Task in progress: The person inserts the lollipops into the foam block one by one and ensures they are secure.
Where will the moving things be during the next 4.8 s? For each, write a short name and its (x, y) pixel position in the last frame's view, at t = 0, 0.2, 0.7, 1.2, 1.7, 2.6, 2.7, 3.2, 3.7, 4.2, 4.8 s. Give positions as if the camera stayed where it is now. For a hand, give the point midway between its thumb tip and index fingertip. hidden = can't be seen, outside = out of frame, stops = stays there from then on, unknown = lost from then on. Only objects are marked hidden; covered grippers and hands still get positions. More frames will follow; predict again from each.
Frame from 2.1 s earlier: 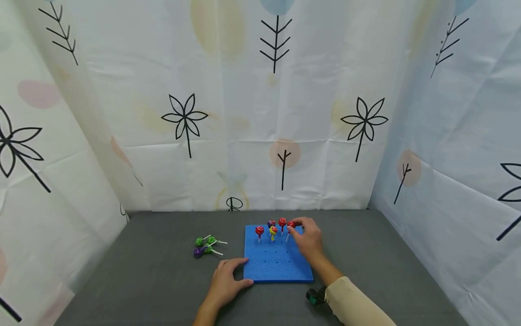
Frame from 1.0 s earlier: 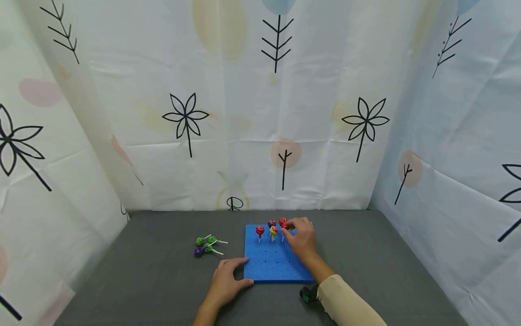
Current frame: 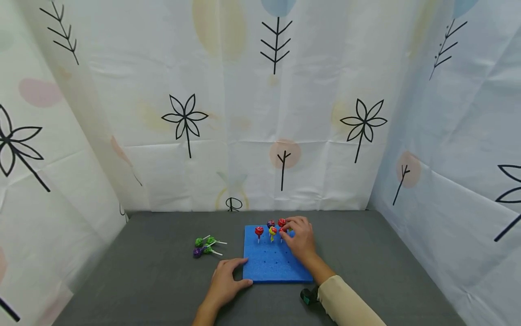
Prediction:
right hand: (281, 232) (280, 233) (290, 232) (299, 238) (302, 242) (303, 255) stops

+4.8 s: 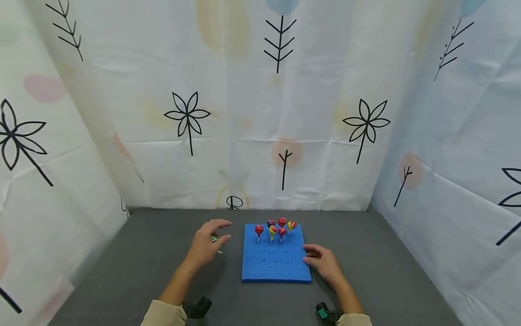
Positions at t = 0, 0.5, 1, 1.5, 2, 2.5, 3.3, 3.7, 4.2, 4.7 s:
left hand: (228, 232) (214, 233) (209, 240) (206, 245) (201, 248) (198, 251) stops

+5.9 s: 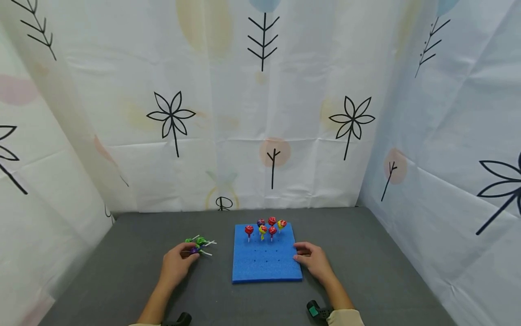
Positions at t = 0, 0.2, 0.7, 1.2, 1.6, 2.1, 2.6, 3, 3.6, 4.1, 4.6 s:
purple lollipop: (194, 250) (197, 248) (205, 245) (212, 242) (219, 240) (232, 242) (242, 246) (248, 246) (261, 243) (267, 241) (272, 242)
left hand: (194, 251) (197, 249) (205, 246) (211, 244) (219, 242) (231, 243) (242, 247) (248, 246) (261, 244) (268, 242) (275, 244)

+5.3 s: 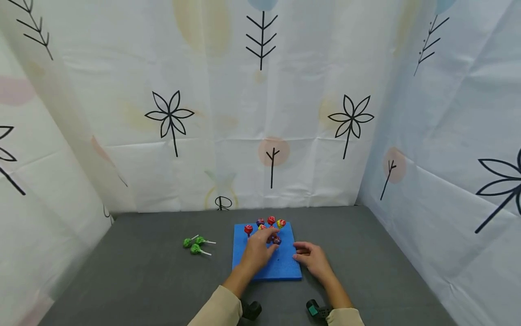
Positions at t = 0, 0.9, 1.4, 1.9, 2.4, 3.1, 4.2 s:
left hand: (279, 239) (279, 241) (274, 245) (263, 247) (253, 253) (235, 254) (204, 248)

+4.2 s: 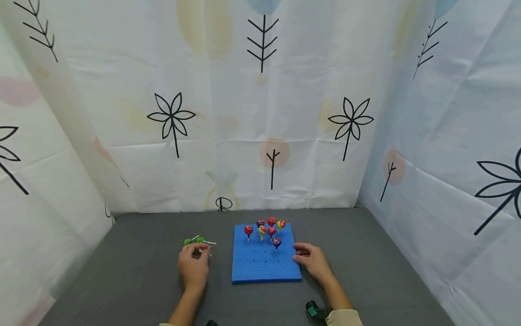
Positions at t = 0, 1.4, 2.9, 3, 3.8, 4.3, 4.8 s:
green lollipop: hidden (197, 249) (203, 250) (203, 250) (209, 253) (214, 250) (220, 246)
left hand: (205, 248) (198, 248) (201, 251) (201, 251) (207, 254) (213, 252) (219, 247)

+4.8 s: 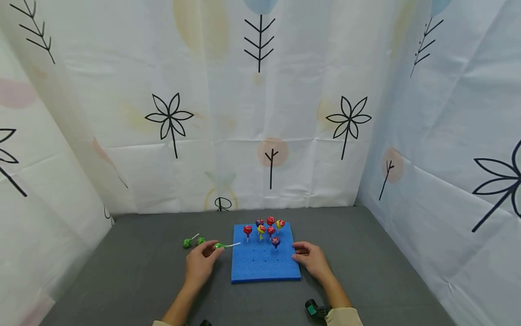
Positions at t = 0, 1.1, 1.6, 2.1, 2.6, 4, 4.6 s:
green lollipop: (219, 246) (239, 244) (247, 247) (252, 247) (257, 247) (266, 250) (268, 253)
left hand: (218, 247) (239, 244) (248, 247) (254, 247) (259, 248) (268, 253) (266, 253)

